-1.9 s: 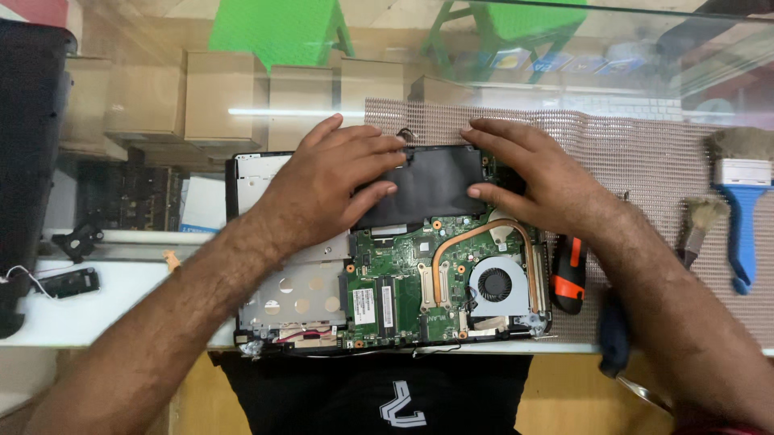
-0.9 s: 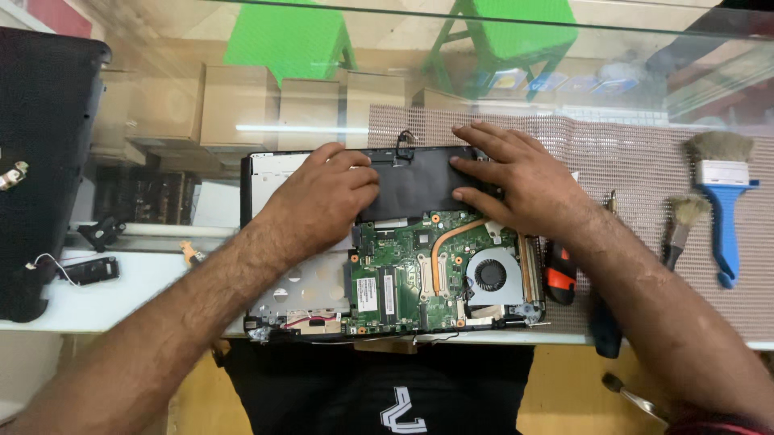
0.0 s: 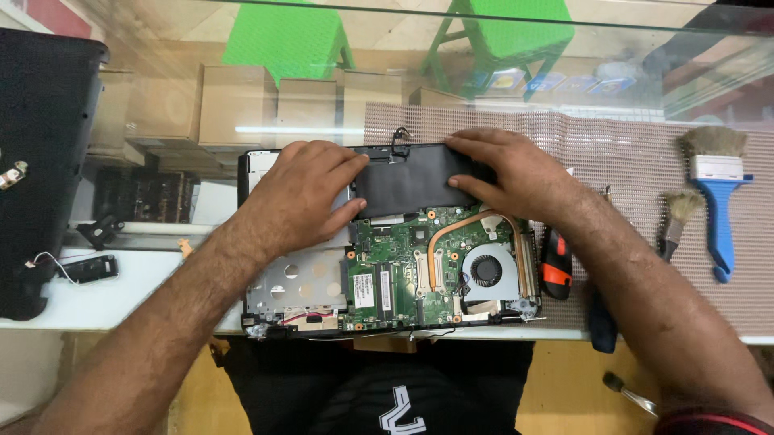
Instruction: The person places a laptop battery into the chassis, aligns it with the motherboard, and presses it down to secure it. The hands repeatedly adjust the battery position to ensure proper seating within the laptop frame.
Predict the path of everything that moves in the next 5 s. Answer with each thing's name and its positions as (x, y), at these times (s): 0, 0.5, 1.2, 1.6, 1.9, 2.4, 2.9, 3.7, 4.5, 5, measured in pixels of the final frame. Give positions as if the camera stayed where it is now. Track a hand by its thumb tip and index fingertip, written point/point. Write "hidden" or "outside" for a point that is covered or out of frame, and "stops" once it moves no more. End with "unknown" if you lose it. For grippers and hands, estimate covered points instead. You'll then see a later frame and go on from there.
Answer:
left hand: (360, 202)/(365, 165) (362, 214)/(356, 165) (365, 215)/(359, 170) (373, 194)/(362, 159) (399, 148)/(389, 141) (383, 167)/(376, 159) (387, 168)/(379, 165) (377, 213)/(380, 164) (368, 221)/(386, 160) (387, 218)/(404, 163)

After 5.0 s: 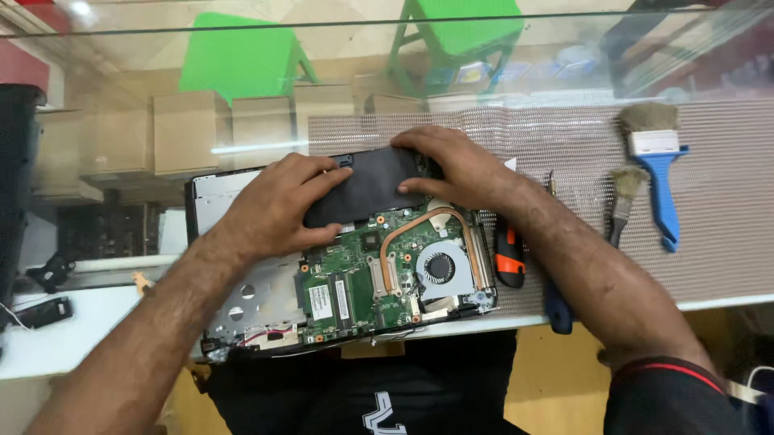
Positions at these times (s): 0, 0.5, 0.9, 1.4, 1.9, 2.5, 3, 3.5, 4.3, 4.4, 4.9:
black laptop battery: (359, 186) (364, 159) (377, 216) (357, 317) (383, 160) (347, 170) (355, 175) (353, 177) (349, 180) stops
left hand: (340, 227)/(349, 171) (331, 185)/(353, 155) (323, 276)/(326, 265) (296, 407)/(300, 404) (313, 278)/(299, 265) (288, 176)/(277, 138) (295, 169)/(299, 148) (319, 204)/(297, 156) (315, 210)/(305, 152) (311, 214)/(303, 157) (310, 223)/(303, 162)
right hand: (402, 191)/(392, 143) (404, 160)/(407, 126) (468, 230)/(478, 234) (500, 309)/(516, 289) (428, 174)/(441, 123) (384, 158)/(384, 119) (389, 167)/(388, 137) (389, 166)/(387, 143) (388, 181)/(384, 149) (386, 186)/(381, 152) (403, 198)/(383, 157)

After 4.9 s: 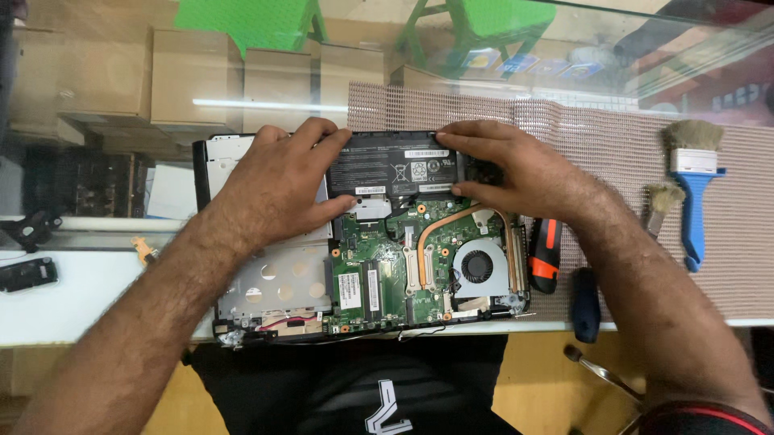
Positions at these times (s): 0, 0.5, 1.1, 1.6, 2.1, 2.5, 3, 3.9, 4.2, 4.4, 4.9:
black laptop battery: (394, 164) (392, 163) (400, 162) (396, 170) (401, 169) (398, 168) (400, 161) (399, 171) (404, 171) (399, 173) (412, 171)
left hand: (348, 203)/(348, 135) (357, 196)/(353, 128) (358, 201)/(357, 133) (351, 206)/(348, 130) (357, 204)/(354, 131) (360, 201)/(356, 135) (358, 200)/(354, 135) (368, 205)/(360, 135) (365, 207)/(358, 135) (362, 206)/(357, 135) (368, 195)/(366, 122)
right hand: (456, 189)/(439, 141) (457, 193)/(440, 137) (464, 191)/(443, 141) (463, 194)/(443, 146) (465, 196)/(442, 145) (462, 196)/(443, 148) (461, 196)/(445, 144) (470, 192)/(445, 143) (474, 194)/(444, 148) (469, 194)/(444, 147) (473, 188)/(456, 133)

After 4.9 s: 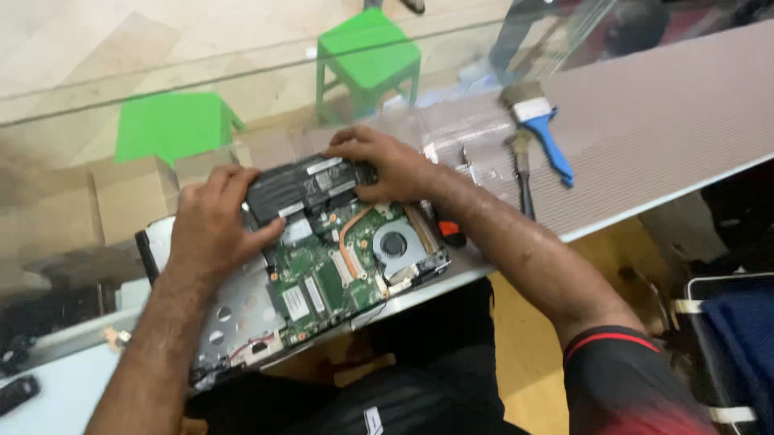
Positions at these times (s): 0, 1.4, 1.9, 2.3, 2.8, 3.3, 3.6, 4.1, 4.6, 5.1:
black laptop battery: (307, 187) (276, 213) (267, 186) (283, 183) (294, 189) (298, 191) (299, 191) (312, 186) (299, 190) (291, 186)
left hand: (283, 218)/(259, 166) (255, 258)/(211, 192) (257, 222)/(220, 176) (271, 225)/(237, 177) (282, 221)/(249, 179) (286, 221)/(257, 181) (284, 223)/(265, 176) (313, 232)/(320, 196) (305, 217)/(306, 211) (297, 209)/(300, 207)
right hand: (359, 183)/(324, 147) (325, 216)/(314, 128) (311, 190)/(298, 131) (326, 197)/(314, 138) (333, 200)/(317, 148) (334, 203)/(321, 152) (334, 205)/(320, 153) (325, 211)/(305, 169) (314, 219)/(294, 191) (307, 194)/(301, 189)

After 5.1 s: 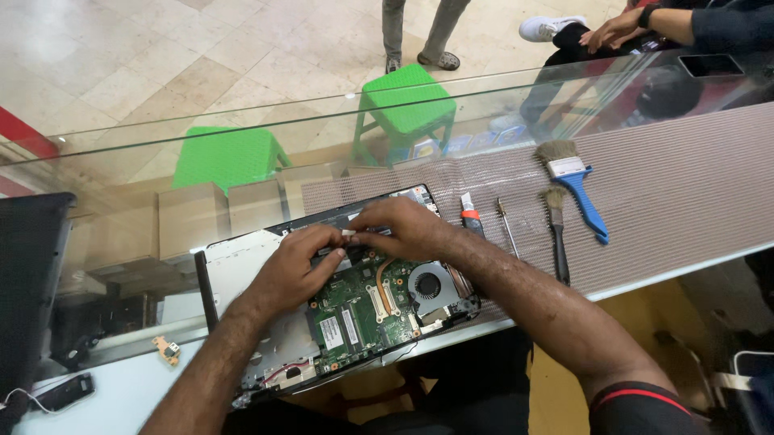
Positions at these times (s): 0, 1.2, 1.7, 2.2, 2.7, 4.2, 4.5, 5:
left hand: (343, 250)/(345, 248) (329, 262)/(328, 220) (324, 261)/(324, 216) (326, 259)/(328, 218) (331, 260)/(331, 215) (284, 258)/(265, 229) (295, 258)/(283, 226) (290, 258)/(279, 229)
right hand: (354, 237)/(348, 232) (376, 244)/(355, 215) (372, 243)/(351, 210) (389, 235)/(368, 210) (397, 238)/(368, 203) (391, 243)/(365, 208) (393, 241)/(369, 209) (395, 243)/(369, 213)

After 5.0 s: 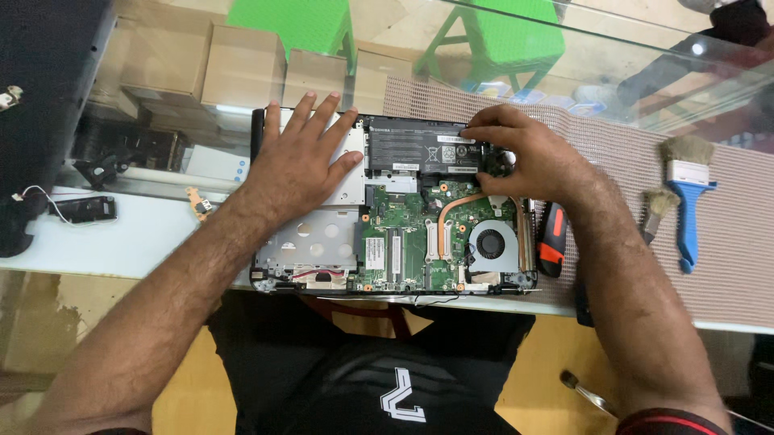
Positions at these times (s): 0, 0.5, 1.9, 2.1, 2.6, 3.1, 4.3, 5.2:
black laptop battery: (426, 147) (424, 146) (444, 136) (444, 136) (444, 136) (444, 136) (444, 136) (414, 140)
left hand: (361, 153)/(355, 115) (364, 152)/(357, 112) (310, 220)/(290, 105) (309, 220)/(292, 107) (305, 222)/(294, 111) (305, 229)/(302, 117) (302, 233)/(296, 114) (312, 218)/(308, 114)
right hand: (480, 181)/(466, 136) (482, 179)/(466, 136) (354, 209)/(350, 80) (355, 208)/(349, 82) (353, 209)/(338, 96) (351, 216)/(333, 114) (350, 217)/(336, 114) (430, 160)/(425, 122)

